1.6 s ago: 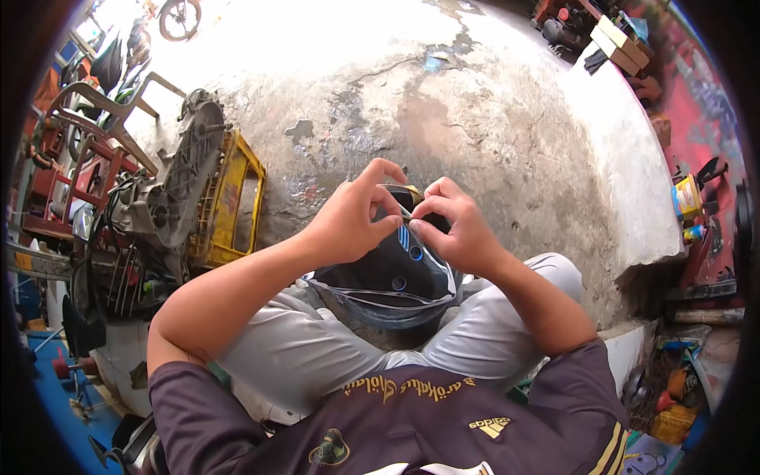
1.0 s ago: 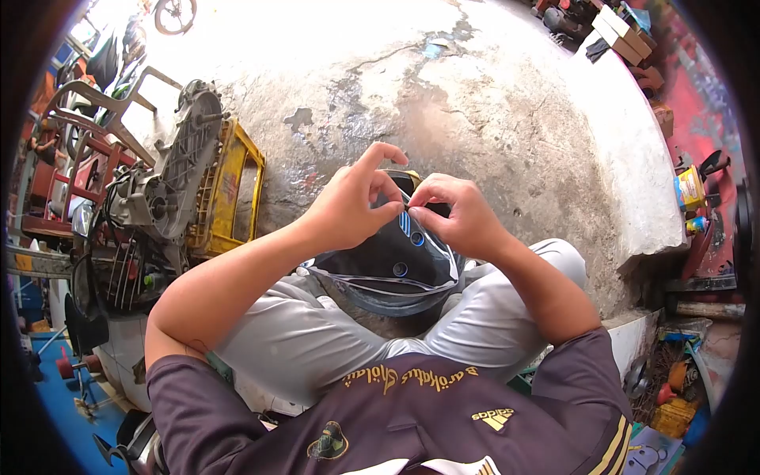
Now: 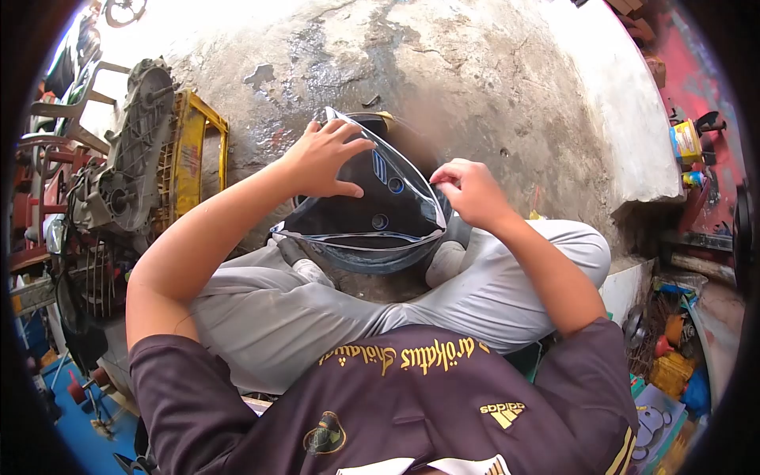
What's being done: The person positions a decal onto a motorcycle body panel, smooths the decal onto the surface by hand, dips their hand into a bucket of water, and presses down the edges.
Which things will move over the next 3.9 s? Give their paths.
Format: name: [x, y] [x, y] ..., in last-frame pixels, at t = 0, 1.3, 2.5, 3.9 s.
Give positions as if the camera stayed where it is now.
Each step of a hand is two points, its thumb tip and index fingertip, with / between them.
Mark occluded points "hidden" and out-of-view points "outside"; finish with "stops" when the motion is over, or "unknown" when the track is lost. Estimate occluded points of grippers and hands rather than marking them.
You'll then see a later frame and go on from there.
left hand: [352, 194]/[370, 146] [348, 204]/[374, 166] [350, 205]/[374, 157] unknown
right hand: [443, 183]/[435, 179] [416, 185]/[413, 185] stops

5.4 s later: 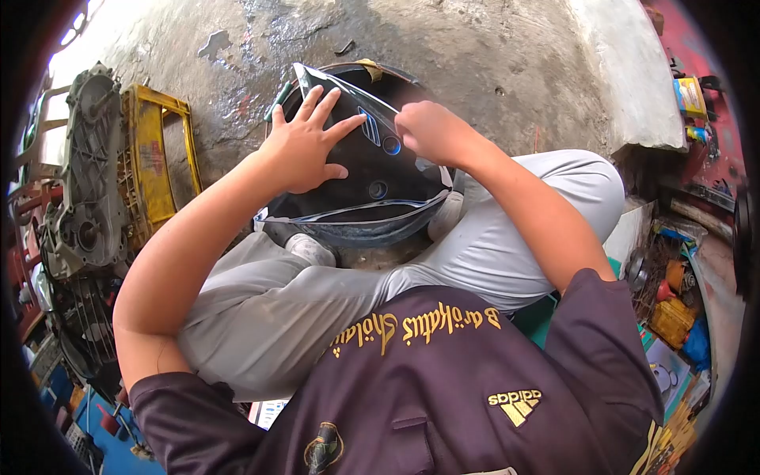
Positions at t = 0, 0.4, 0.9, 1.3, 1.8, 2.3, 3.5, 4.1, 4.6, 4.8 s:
right hand: [408, 136]/[405, 133] [413, 131]/[409, 120] [417, 139]/[413, 133] [417, 140]/[424, 132] [415, 143]/[423, 124] [413, 143]/[421, 124] [421, 149]/[437, 138] [411, 143]/[431, 132] [415, 146]/[437, 140] [421, 152]/[442, 148]

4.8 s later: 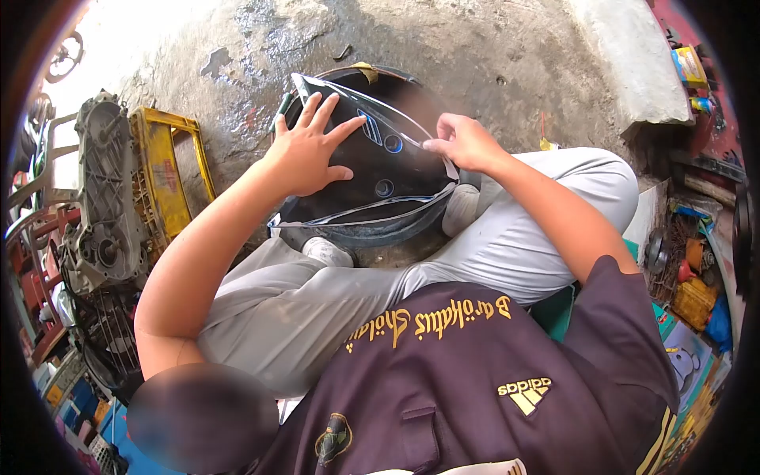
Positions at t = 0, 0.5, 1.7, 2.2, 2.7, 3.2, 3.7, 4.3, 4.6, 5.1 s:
right hand: [423, 147]/[445, 142] [423, 145]/[444, 139] [419, 142]/[438, 120] [411, 137]/[427, 109] [409, 138]/[425, 113] [411, 137]/[424, 117] [417, 143]/[438, 136] [425, 149]/[446, 155] [414, 142]/[435, 148] [416, 144]/[435, 150]

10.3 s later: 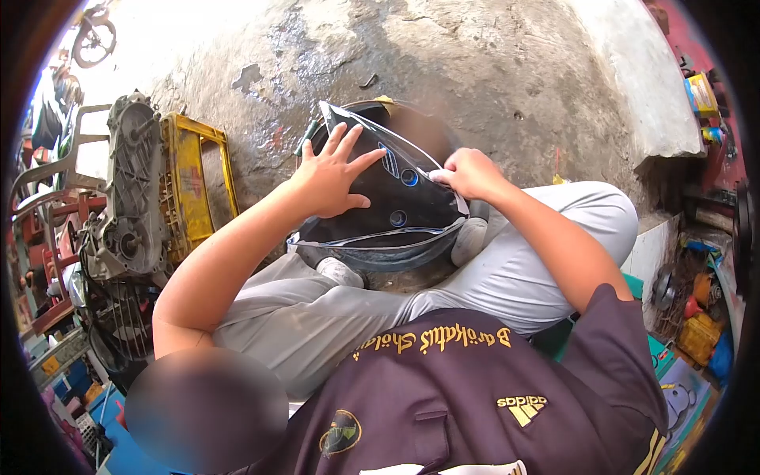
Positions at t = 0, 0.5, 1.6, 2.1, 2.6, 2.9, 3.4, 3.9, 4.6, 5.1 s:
small gray piece of sandpaper: [433, 175] [441, 181] [448, 184] [436, 178] [426, 172] [437, 178] [421, 166] [376, 127] [457, 191] [425, 171]
right hand: [432, 177]/[451, 185] [439, 184]/[456, 190] [445, 188]/[461, 194] [435, 179]/[453, 187] [425, 174]/[442, 179] [436, 180]/[452, 186] [420, 170]/[436, 172] [373, 134]/[389, 128] [456, 194]/[472, 198] [424, 175]/[440, 176]

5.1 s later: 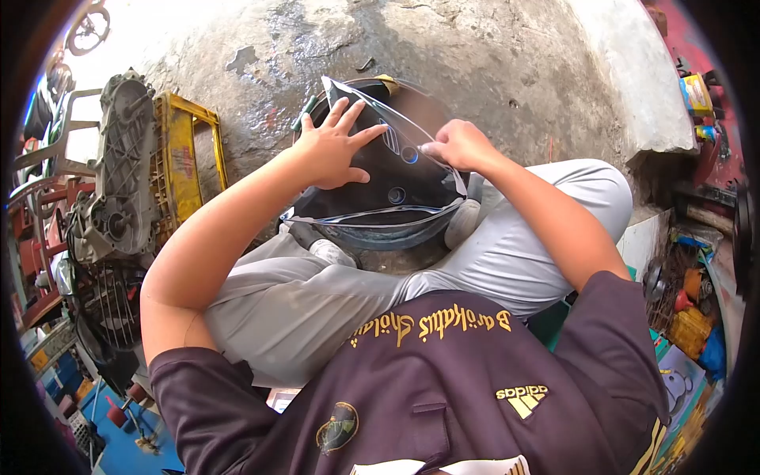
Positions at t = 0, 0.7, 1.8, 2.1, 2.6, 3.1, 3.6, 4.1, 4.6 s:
black motorcycle body panel with blue decals: [382, 170] [384, 169] [413, 195] [400, 190] [387, 185] [383, 189] [385, 187] [425, 212] [410, 165]
left hand: [362, 179]/[384, 127] [363, 178]/[383, 126] [388, 177]/[366, 137] [383, 175]/[360, 146] [373, 181]/[351, 156] [372, 213]/[360, 165] [375, 213]/[361, 153] [399, 269]/[386, 167] [358, 216]/[399, 108]
right hand: [423, 153]/[439, 154] [434, 128]/[437, 129] [470, 140]/[471, 138] [456, 136]/[455, 136] [413, 129]/[412, 123] [394, 128]/[389, 137] [419, 156]/[421, 160] [480, 151]/[476, 152] [504, 132]/[502, 134]

